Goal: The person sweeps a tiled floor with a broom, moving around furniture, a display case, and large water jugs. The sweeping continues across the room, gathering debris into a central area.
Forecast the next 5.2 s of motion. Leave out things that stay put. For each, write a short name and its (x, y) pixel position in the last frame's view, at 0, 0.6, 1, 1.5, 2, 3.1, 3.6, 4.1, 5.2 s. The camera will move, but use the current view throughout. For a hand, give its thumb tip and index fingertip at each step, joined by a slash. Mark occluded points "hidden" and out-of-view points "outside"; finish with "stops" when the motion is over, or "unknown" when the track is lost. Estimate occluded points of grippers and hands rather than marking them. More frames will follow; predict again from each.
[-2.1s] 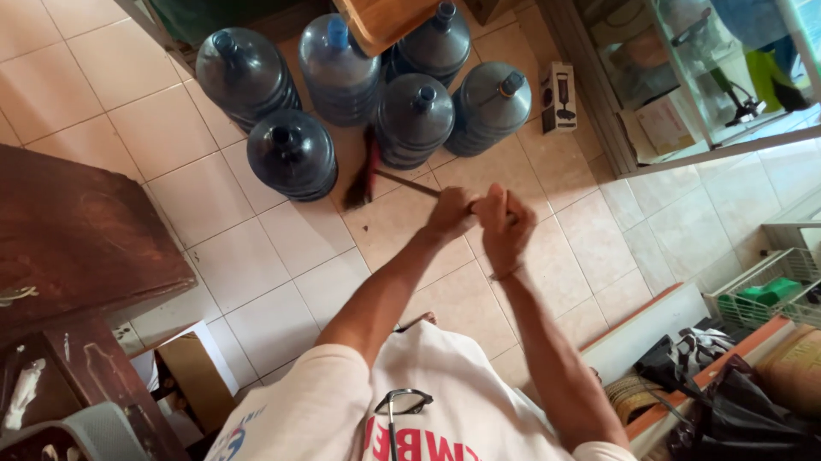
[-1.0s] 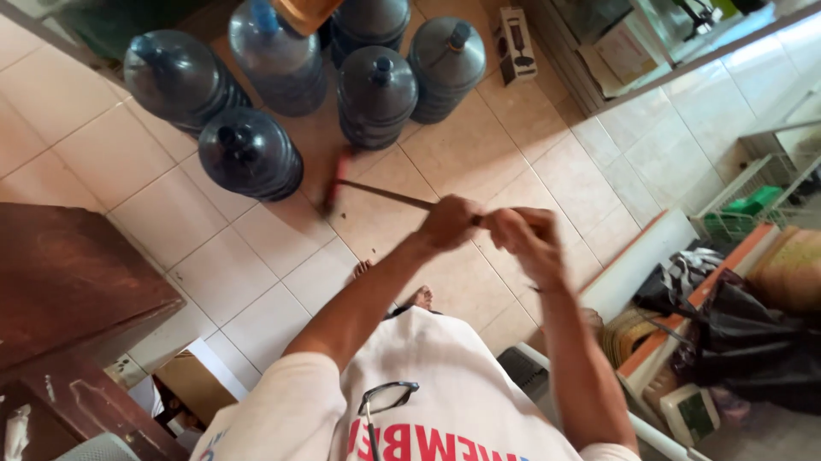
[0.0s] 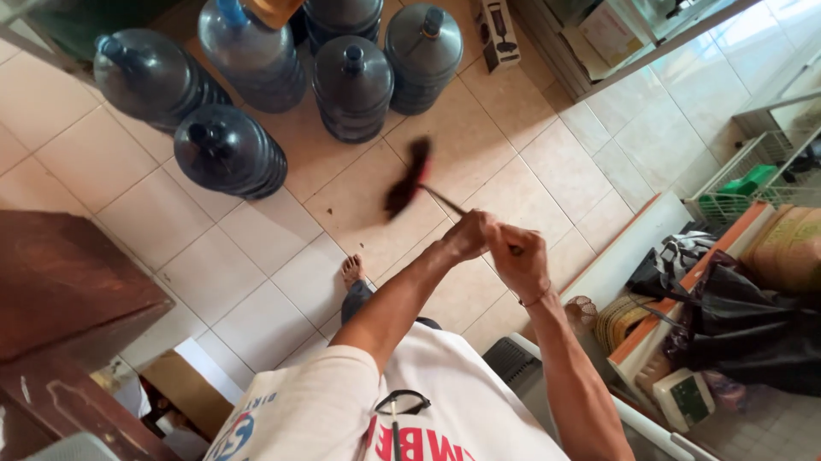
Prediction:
red and black broom: (434, 193) (363, 251) (455, 261) (344, 321) (311, 362) (359, 321) (427, 246) (529, 182) (391, 82)
left hand: (493, 239)/(492, 243) (464, 262)/(453, 270) (516, 288)/(510, 291) (435, 316)/(433, 319) (415, 345)/(404, 352) (455, 319)/(448, 319) (505, 250)/(501, 249) (551, 215)/(548, 211) (466, 112)/(460, 115)
right hand: (493, 229)/(495, 257) (475, 268)/(469, 287) (494, 315)/(508, 340) (435, 334)/(451, 360) (371, 421)/(384, 442) (453, 331)/(451, 365) (535, 248)/(533, 280) (542, 204)/(552, 230) (447, 70)/(453, 100)

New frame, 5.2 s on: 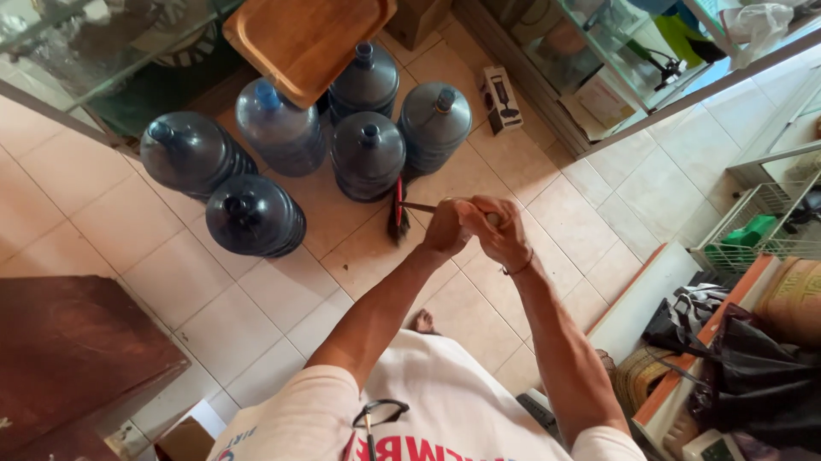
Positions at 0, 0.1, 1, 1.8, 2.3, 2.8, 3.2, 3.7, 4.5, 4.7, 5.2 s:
red and black broom: (413, 206) (410, 216) (411, 191) (368, 206) (400, 209) (360, 186) (405, 206) (428, 217) (511, 248) (520, 251) (472, 260)
grey-blue water jug with dark neck: (368, 155) (360, 158) (353, 167) (301, 196) (288, 190) stops
dark blue water jug: (255, 216) (255, 216) (255, 216) (229, 231) (217, 229) stops
left hand: (480, 221)/(475, 224) (478, 219)/(473, 221) (475, 179)/(469, 203) (454, 198)/(444, 215) (470, 230)/(461, 231) (433, 214)/(426, 216) (485, 217)/(477, 215) (492, 244)/(485, 243) (550, 287)/(545, 291) (578, 292)/(570, 294) (518, 289)/(512, 290)
right hand: (467, 207)/(473, 230) (470, 202)/(474, 222) (449, 203)/(464, 224) (429, 200)/(443, 227) (472, 199)/(468, 229) (431, 199)/(435, 227) (470, 184)/(475, 220) (497, 216)/(496, 245) (557, 280)/(556, 304) (589, 288)/(587, 313) (533, 282)/(535, 305)

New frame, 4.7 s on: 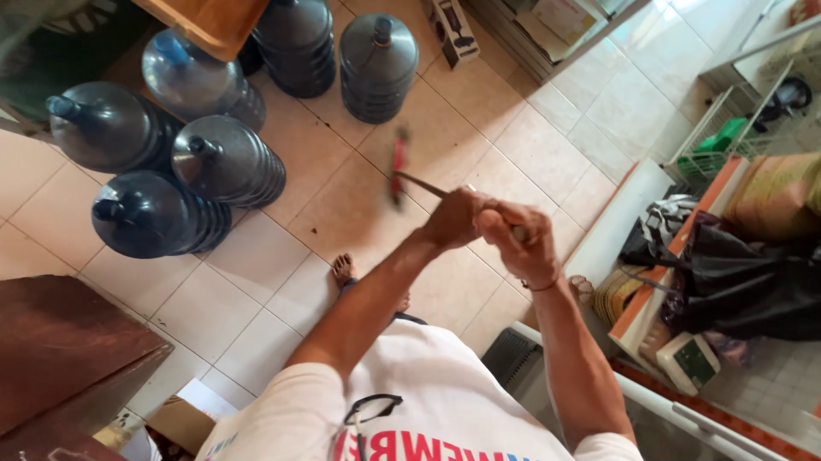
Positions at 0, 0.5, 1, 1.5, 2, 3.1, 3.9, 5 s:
red and black broom: (417, 182) (382, 201) (361, 220) (464, 185) (379, 194) (374, 62) outside outside
grey-blue water jug with orange-marked neck: (377, 68) (377, 68) (377, 68) (377, 68) (377, 68) (377, 68) (377, 68) outside
left hand: (492, 218)/(484, 221) (442, 225)/(438, 227) (457, 226)/(451, 234) (475, 226)/(473, 223) (459, 215)/(454, 211) (438, 97)/(435, 96) (490, 27)/(480, 45) outside/(483, 7)
right hand: (477, 210)/(479, 237) (440, 214)/(446, 237) (464, 214)/(473, 244) (460, 221)/(475, 239) (465, 205)/(473, 230) (419, 36)/(433, 66) outside outside

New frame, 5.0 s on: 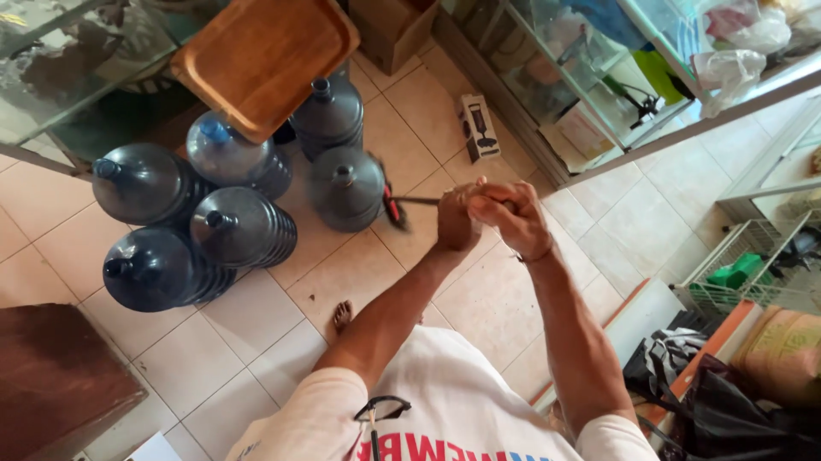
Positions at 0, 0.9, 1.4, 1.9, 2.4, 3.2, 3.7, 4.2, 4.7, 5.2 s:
red and black broom: (410, 201) (400, 212) (446, 221) (374, 222) (351, 229) (373, 195) (424, 140) (446, 91) (479, 41) (461, 30)
grey-blue water jug with orange-marked neck: (346, 188) (308, 206) (308, 206) (308, 206) (282, 198) (311, 187) stops
left hand: (489, 187)/(483, 204) (491, 229)/(481, 234) (496, 241)/(485, 242) (459, 242)/(443, 252) (447, 241)/(435, 247) (448, 227)/(443, 230) (469, 180)/(467, 184) (503, 138)/(497, 146) (543, 86)/(538, 97) (508, 62)/(503, 69)
right hand: (463, 196)/(484, 223) (494, 209)/(498, 243) (458, 232)/(461, 255) (448, 235)/(454, 261) (435, 210)/(438, 244) (413, 197)/(415, 223) (453, 138)/(466, 162) (515, 109)/(521, 131) (556, 36)/(559, 70) outside/(503, 9)

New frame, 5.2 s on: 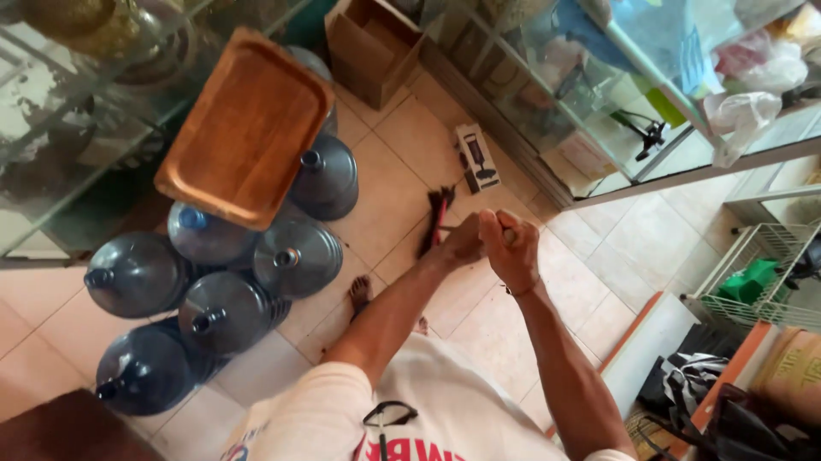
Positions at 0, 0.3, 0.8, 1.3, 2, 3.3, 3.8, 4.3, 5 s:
red and black broom: (441, 227) (381, 167) (394, 143) (357, 120) (388, 78) outside outside outside outside
open brown cardboard box: (373, 50) (373, 50) (373, 50) (373, 50) (373, 50) (373, 50) (373, 50) outside outside
left hand: (497, 237)/(492, 240) (475, 203)/(459, 215) (457, 180)/(449, 186) (431, 155)/(431, 162) (449, 121)/(450, 124) outside (451, 8)/(449, 14) (420, 1)/(412, 5) (431, 2)/(428, 8)
right hand: (487, 211)/(491, 247) (463, 173)/(461, 212) (425, 146)/(435, 177) (413, 135)/(412, 162) (444, 92)/(456, 102) outside outside outside outside

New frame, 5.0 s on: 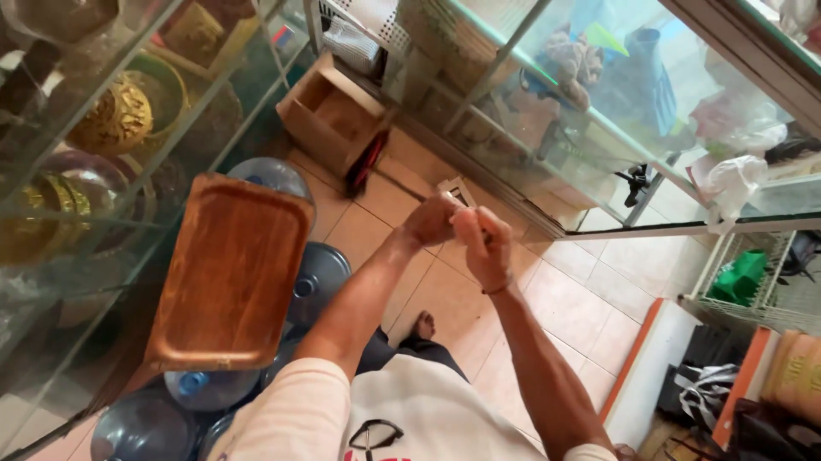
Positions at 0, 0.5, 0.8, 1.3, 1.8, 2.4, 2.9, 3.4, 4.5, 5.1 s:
red and black broom: (390, 181) (443, 209) (413, 212) (440, 299) (488, 407) outside outside outside (511, 433) (508, 356)
small black and white product box: (455, 192) (466, 204) (476, 272) (476, 272) (476, 272) (476, 272) (476, 272) outside (443, 406) (443, 406)
open brown cardboard box: (332, 120) (328, 151) stops
left hand: (464, 225)/(460, 226) (509, 254)/(502, 250) (504, 267)/(493, 266) (523, 345)/(512, 346) (549, 447)/(542, 439) outside outside outside outside (546, 396)/(542, 394)
right hand: (462, 212)/(458, 239) (509, 224)/(497, 248) (523, 247)/(519, 282) (542, 346)/(534, 384) (569, 455)/outside outside outside outside outside (560, 418)/(563, 451)

